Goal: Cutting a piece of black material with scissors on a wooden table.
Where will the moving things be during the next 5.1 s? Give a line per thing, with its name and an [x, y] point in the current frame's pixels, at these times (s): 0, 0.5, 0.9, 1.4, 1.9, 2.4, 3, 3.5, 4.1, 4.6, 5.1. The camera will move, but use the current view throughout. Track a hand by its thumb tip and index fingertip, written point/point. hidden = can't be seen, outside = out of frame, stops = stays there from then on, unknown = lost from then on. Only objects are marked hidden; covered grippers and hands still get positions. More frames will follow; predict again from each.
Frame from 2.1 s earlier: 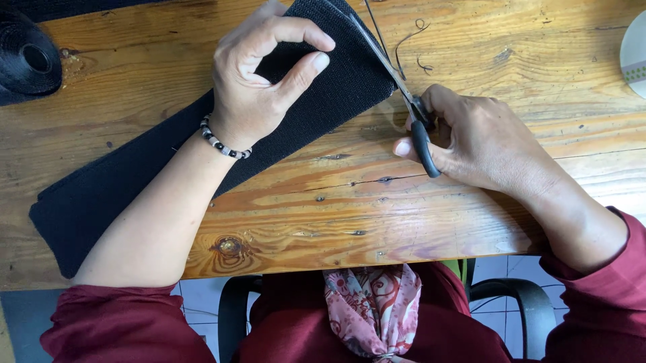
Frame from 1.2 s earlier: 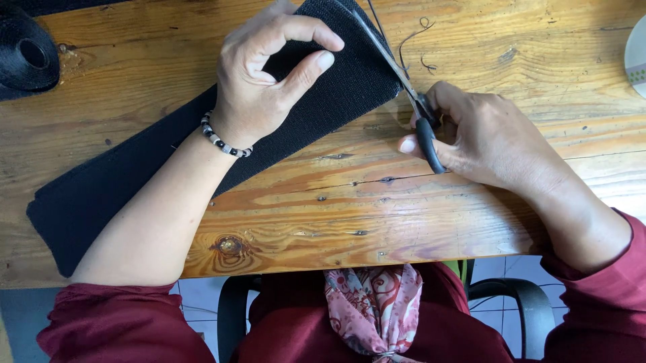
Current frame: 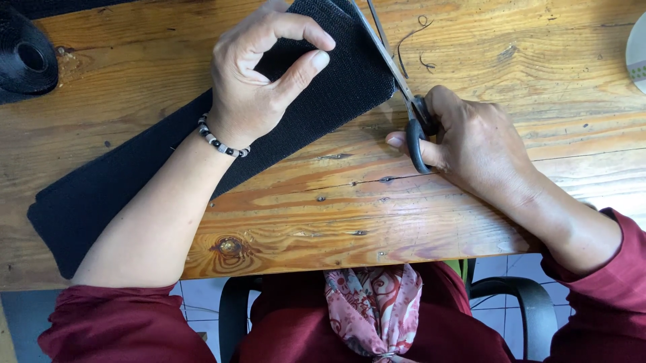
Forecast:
black-handled scissors: [409, 98] [411, 97] [436, 76] [409, 96] [409, 103] [407, 104] [411, 108] stops
left hand: [325, 47]/[323, 46] [326, 48]/[324, 49] [331, 52]/[328, 52] [329, 52]/[327, 49] [330, 52]/[328, 51] [332, 53]/[336, 42] [332, 54]/[340, 38] [333, 51]/[339, 38] [332, 54]/[338, 40] stops
right hand: [395, 140]/[440, 124] [397, 135]/[441, 126] [413, 122]/[432, 105] [400, 151]/[432, 119] [401, 152]/[422, 120] [401, 154]/[417, 121] [405, 155]/[419, 129] [405, 157]/[418, 130] [403, 158]/[425, 136] [402, 155]/[448, 137] [403, 148]/[451, 140]

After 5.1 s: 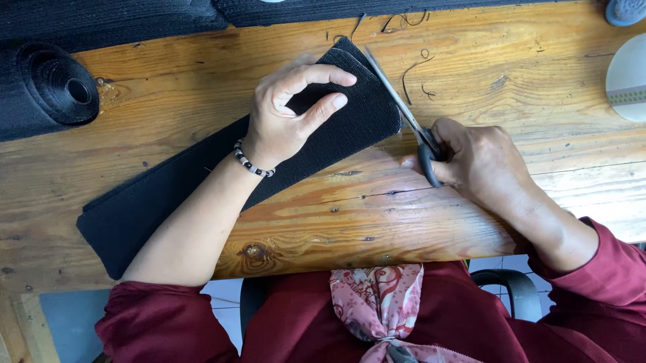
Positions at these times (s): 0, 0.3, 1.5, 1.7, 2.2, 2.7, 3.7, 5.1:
black-handled scissors: [417, 130] [430, 123] [416, 131] [417, 132] [416, 130] stops
right hand: [407, 164]/[449, 156] [416, 169]/[438, 149] [409, 175]/[437, 159] [409, 173]/[440, 158] [407, 172]/[448, 159] [408, 169]/[450, 160] [407, 166]/[448, 153] [406, 164]/[442, 154]

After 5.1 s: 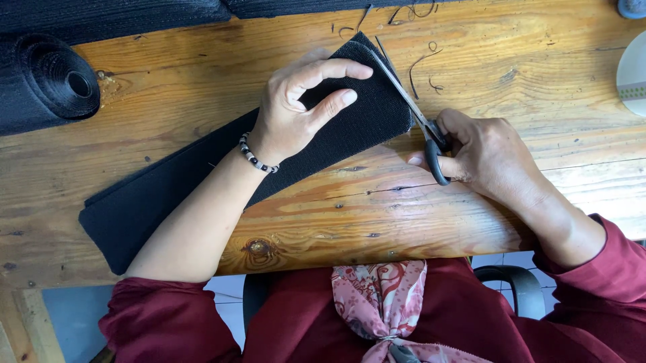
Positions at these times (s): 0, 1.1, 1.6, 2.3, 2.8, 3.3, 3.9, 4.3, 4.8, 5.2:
long layered strip of black material: [297, 162] [298, 163] [297, 166] [297, 168] [297, 168] [299, 171] [299, 171] [301, 173] stops
left hand: [356, 90]/[365, 75] [345, 79]/[365, 77] [343, 83]/[367, 81] [347, 88]/[371, 88] [348, 87]/[368, 89] [354, 93]/[374, 95] [351, 92]/[373, 94] [358, 97]/[378, 100] [356, 96]/[377, 97] [362, 101]/[383, 104]
right hand: [413, 160]/[449, 150] [411, 158]/[449, 146] [409, 157]/[444, 145] [410, 153]/[446, 140] [410, 149]/[445, 142] [410, 151]/[444, 138] [410, 147]/[442, 140] [416, 148]/[437, 136] [426, 141]/[441, 137] [427, 153]/[428, 140]

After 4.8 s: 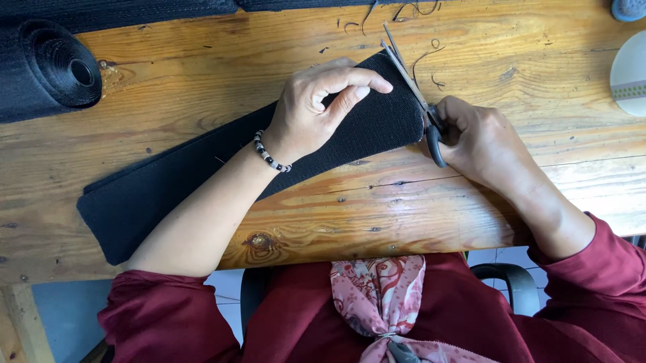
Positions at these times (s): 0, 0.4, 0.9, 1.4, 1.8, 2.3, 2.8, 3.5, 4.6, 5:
left hand: [365, 85]/[385, 88] [370, 90]/[390, 95] [367, 89]/[388, 93] [372, 92]/[389, 95] [371, 91]/[389, 96] [370, 90]/[389, 95] [374, 92]/[392, 97] [375, 94]/[394, 99] stops
right hand: [428, 136]/[443, 132] [430, 147]/[431, 134] [442, 147]/[451, 119] [424, 159]/[438, 132] [422, 155]/[439, 131] [421, 151]/[443, 128] [421, 151]/[443, 126] [422, 146]/[439, 124] [421, 141]/[440, 125] [420, 139]/[440, 122]

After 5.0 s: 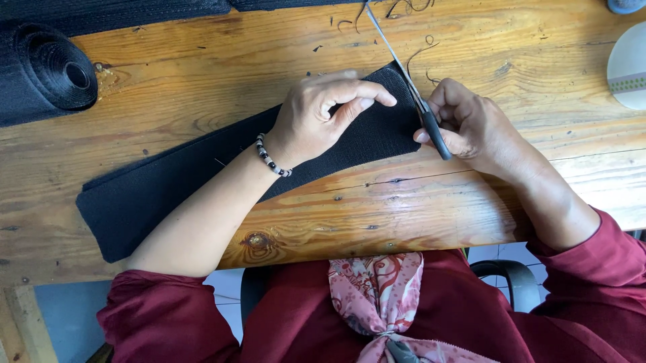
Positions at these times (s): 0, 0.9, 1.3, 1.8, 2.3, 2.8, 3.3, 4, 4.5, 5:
black-handled scissors: [419, 100] [434, 98] [427, 109] [420, 108] stops
left hand: [371, 95]/[390, 100] [355, 75]/[372, 80] [356, 78]/[373, 82] [357, 78]/[375, 84] [354, 83]/[374, 87] stops
right hand: [416, 137]/[436, 120] [434, 142]/[444, 125] [427, 150]/[437, 135] [420, 155]/[438, 130] [422, 160]/[440, 125] [425, 160]/[440, 127] [426, 159]/[438, 126] [422, 158]/[445, 135] [420, 156]/[443, 136] [418, 152]/[445, 133]

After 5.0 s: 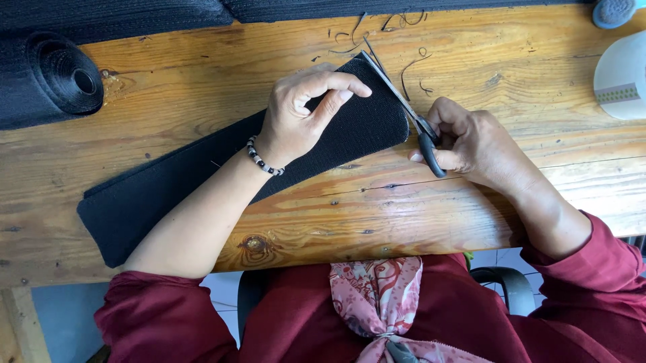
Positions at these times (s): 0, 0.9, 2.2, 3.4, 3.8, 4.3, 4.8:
left hand: [351, 88]/[364, 95] [355, 86]/[369, 95] [359, 95]/[372, 105] [359, 94]/[374, 106] [363, 98]/[377, 110] stops

